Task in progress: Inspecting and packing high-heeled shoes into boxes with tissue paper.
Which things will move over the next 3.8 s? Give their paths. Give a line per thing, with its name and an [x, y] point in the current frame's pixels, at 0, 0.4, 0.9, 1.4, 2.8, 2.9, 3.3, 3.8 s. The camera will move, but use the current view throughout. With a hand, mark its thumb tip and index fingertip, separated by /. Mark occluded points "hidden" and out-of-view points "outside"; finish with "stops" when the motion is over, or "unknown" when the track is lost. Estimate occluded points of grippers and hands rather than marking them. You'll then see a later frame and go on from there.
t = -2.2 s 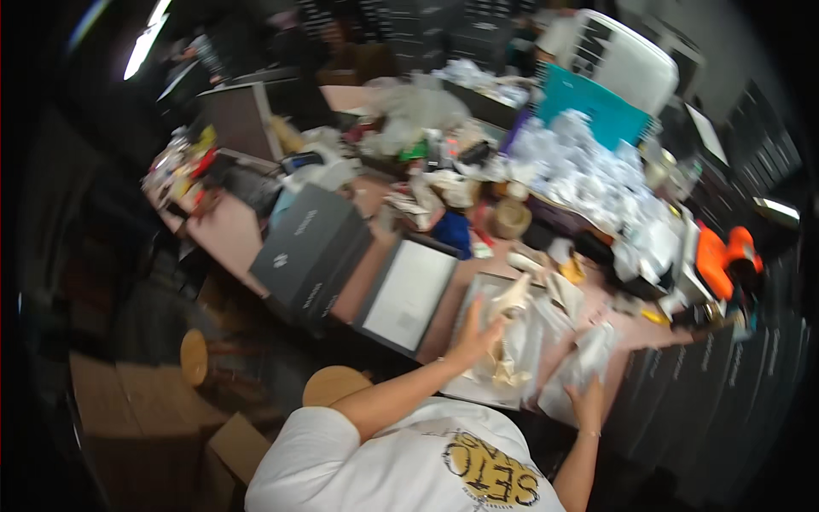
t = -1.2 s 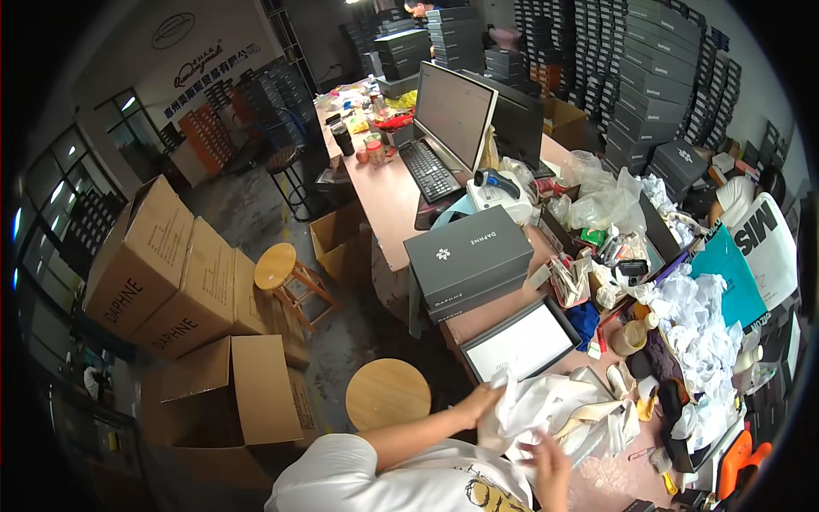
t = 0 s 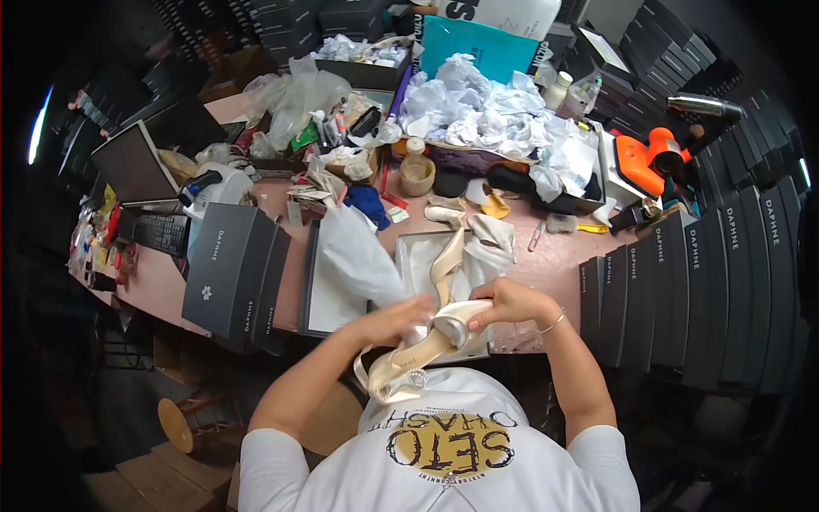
cream high-heeled shoe with bow: [429, 346] [417, 350] [427, 347] [417, 348] [406, 345] [410, 351] [399, 345] [415, 343]
white shoe toe insert: [450, 330] [403, 323] [408, 321] [397, 318] [458, 277] stops
left hand: [423, 306]/[431, 301] [382, 319]/[418, 316] [382, 318]/[410, 310] [374, 319]/[403, 310] [365, 316]/[393, 310] [351, 291]/[381, 290] [370, 282]/[370, 269] [399, 283]/[402, 273]
right hand: [469, 325]/[472, 310] [412, 326]/[420, 316] [419, 327]/[425, 319] [400, 327]/[403, 315] [365, 321]/[376, 317] [367, 342]/[375, 324] [360, 339]/[381, 321] [385, 340]/[396, 332]

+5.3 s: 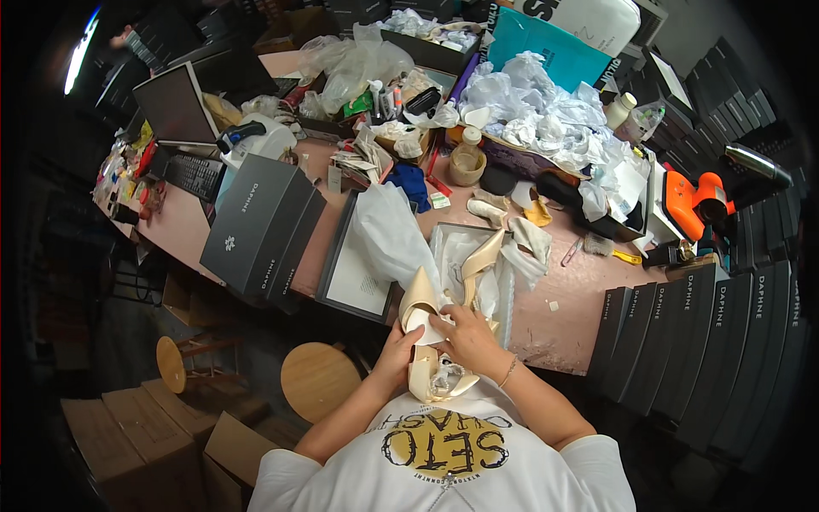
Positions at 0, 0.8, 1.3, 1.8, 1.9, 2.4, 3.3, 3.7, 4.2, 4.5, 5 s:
cream high-heeled shoe with bow: [424, 339] [407, 338] [412, 339] [413, 342] [413, 340] [432, 331] [528, 319] [556, 319] [505, 328] [501, 317] [490, 341]
cream high-heeled shoe with bow: [477, 271] [477, 271] [477, 271] [477, 271] [477, 271] [477, 271] [471, 283] [472, 280] [470, 312] [464, 303] [474, 315]
white shoe toe insert: [424, 326] [407, 326] [452, 309] hidden hidden hidden hidden hidden hidden hidden hidden
left hand: [422, 325]/[421, 311] [402, 320]/[411, 313] [420, 325]/[427, 318] [395, 326]/[418, 327] [394, 326]/[417, 329] [411, 311]/[427, 308] [462, 299]/[455, 285] [455, 290]/[465, 286] [450, 316]/[465, 308] [436, 322]/[443, 294] [446, 344]/[450, 329]
right hand: [441, 345]/[434, 320] [465, 250]/[463, 243] [457, 313]/[461, 305] [433, 303]/[421, 274] [460, 277]/[461, 258] [425, 333]/[424, 309] [544, 316]/[553, 310] [546, 334]/[540, 326] [504, 348]/[503, 330] [508, 346]/[513, 318] [501, 359]/[494, 336]

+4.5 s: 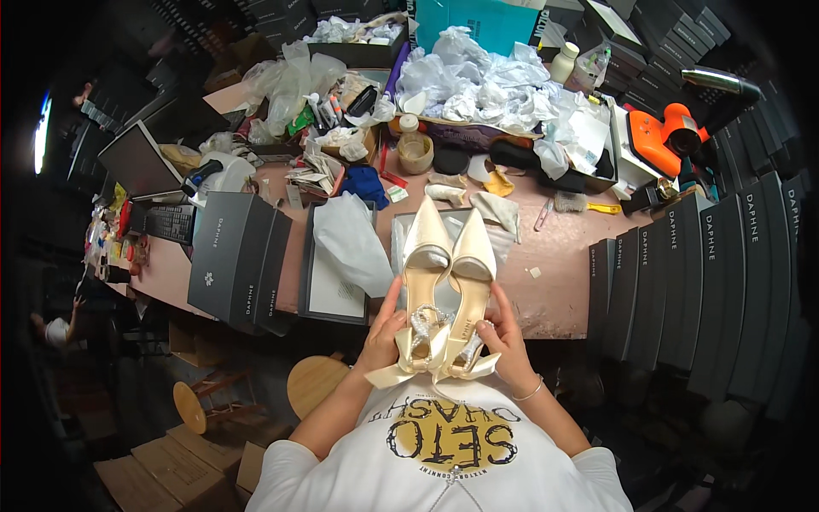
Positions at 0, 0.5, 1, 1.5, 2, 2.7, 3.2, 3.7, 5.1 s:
cream high-heeled shoe with bow: [470, 294] [456, 323] [482, 274] [525, 268] [537, 274] [534, 280] stops
cream high-heeled shoe with bow: [424, 288] [367, 393] [466, 283] [592, 232] [502, 271] [315, 319] [332, 351] [425, 508] [268, 473]
white translucent shoe bag: [352, 242] [352, 242] [352, 242] [352, 242] [352, 242] [355, 244] [378, 257] [418, 254] [442, 276]
left hand: [401, 312]/[406, 284] [410, 333]/[412, 317] [423, 286]/[437, 287] [468, 294]/[474, 292] [435, 281]/[454, 291] [320, 220]/[324, 221] [348, 228]/[345, 231] [380, 277]/[378, 275] [433, 368]/[436, 361]
right hand: [481, 323]/[483, 293] [472, 338]/[456, 315] [491, 288]/[477, 283] [529, 292]/[517, 287] [537, 246]/[534, 247] [492, 338]/[473, 323] [493, 376]/[477, 356] [576, 376]/[540, 358] [454, 343]/[452, 317]

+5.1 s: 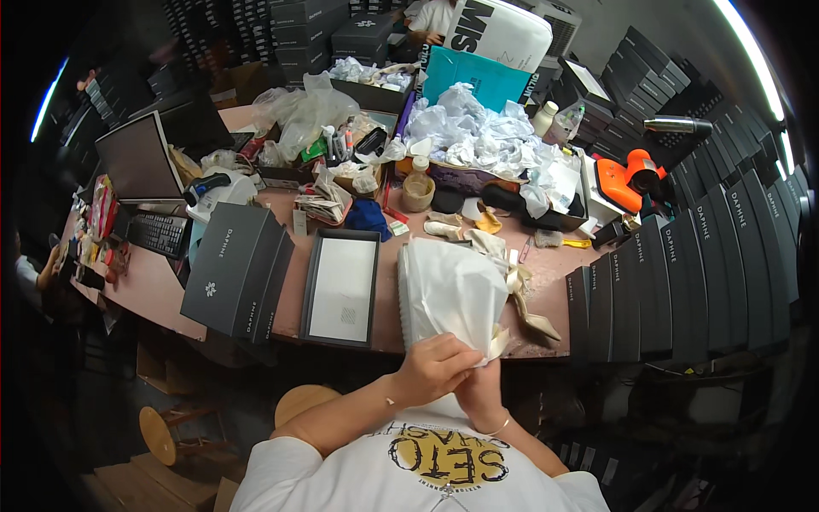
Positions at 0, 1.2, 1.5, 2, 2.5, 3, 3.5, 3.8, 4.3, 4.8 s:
cream high-heeled shoe with bow: [526, 307] [526, 307] [526, 307] [526, 307] [526, 307] [529, 292] [533, 316] [540, 307] [539, 307] [451, 308]
white translucent shoe bag: [452, 294] [508, 263] [568, 293] [470, 266] [491, 282] [492, 258] stops
white translucent shoe bag: [441, 278] [441, 278] [437, 288] [385, 304] [442, 276] [432, 296] [433, 301] [446, 302] [449, 311] [459, 301]
left hand: [465, 362]/[472, 351] [455, 337]/[444, 309] [444, 292]/[442, 285] [386, 265]/[393, 264] [412, 309]/[414, 284] [393, 315]/[400, 302] [398, 306]/[402, 294] [408, 306]/[418, 290] [421, 313]/[433, 302] [440, 314]/[454, 311]
right hand: [474, 345]/[467, 326] [510, 313]/[495, 296] [566, 329]/[562, 316] [445, 322]/[459, 281] [449, 313]/[447, 307] [522, 321]/[527, 311] [549, 330]/[553, 321] [537, 339]/[548, 323] [575, 337]/[550, 328] [460, 380]/[468, 353]

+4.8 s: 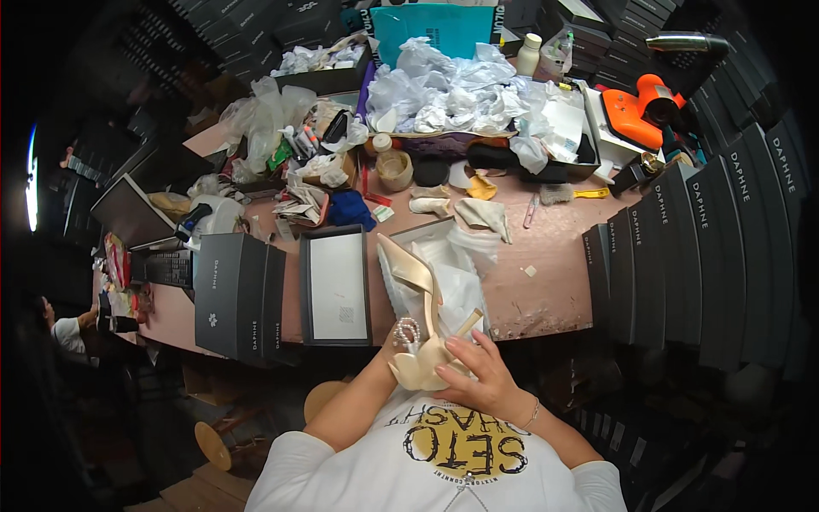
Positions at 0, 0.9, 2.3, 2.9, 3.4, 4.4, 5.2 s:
cream high-heeled shoe with bow: [424, 314] [455, 284] [527, 352] hidden hidden hidden hidden
white translucent shoe bag: [448, 292] [442, 301] [509, 264] [559, 272] [566, 271] [567, 276] [433, 271]
white foam packing sheet: [463, 253] [463, 253] [463, 253] [463, 253] [412, 304] [441, 291] [451, 303]
left hand: [427, 310]/[444, 302] [456, 290]/[467, 288] [521, 324]/[541, 303] [459, 361]/[457, 364] [389, 341]/[393, 344] [450, 283]/[448, 271] [451, 290]/[434, 280]
right hand: [443, 389]/[442, 366] [457, 358]/[442, 324] [516, 341]/[520, 318] [541, 300]/[543, 288] [443, 317]/[445, 304] [573, 247]/[565, 231] [457, 305]/[459, 278]

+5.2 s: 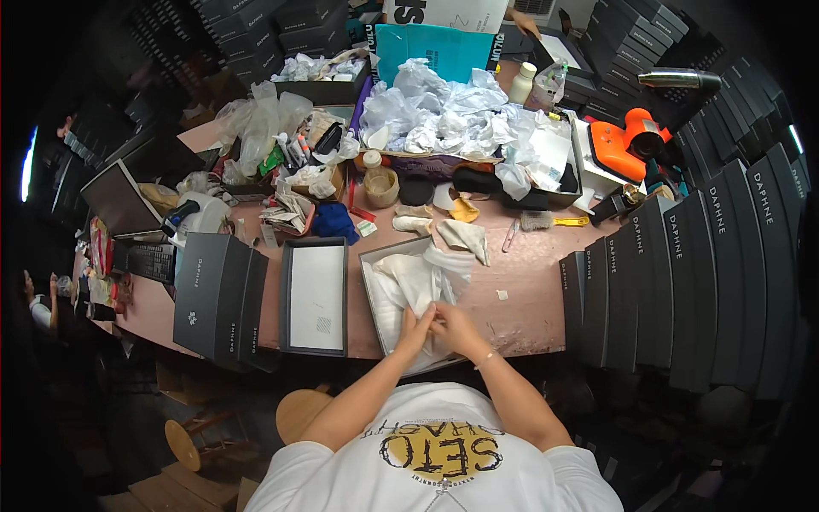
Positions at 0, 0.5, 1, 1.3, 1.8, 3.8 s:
white translucent shoe bag: [415, 288] [412, 296] [383, 287] [383, 287] hidden hidden
dark grey shoebox lid: [315, 296] [315, 296] [316, 292] [313, 285] [417, 309] [218, 283]
grey shoebox base with white interior: [412, 307] [412, 307] [412, 307] [412, 307] [414, 322] [240, 290]
white foam packing sheet: [429, 320] [468, 306] [441, 287] [410, 314] hidden hidden
left hand: [429, 308]/[413, 296] [431, 320]/[424, 308] [355, 328]/[335, 315] [327, 338]/[324, 338] [390, 343]/[376, 323] [196, 304]/[192, 306]
right hand: [434, 323]/[438, 296] [478, 279]/[476, 284] [432, 304]/[442, 270] [408, 335]/[405, 299] [449, 310]/[455, 311] unknown

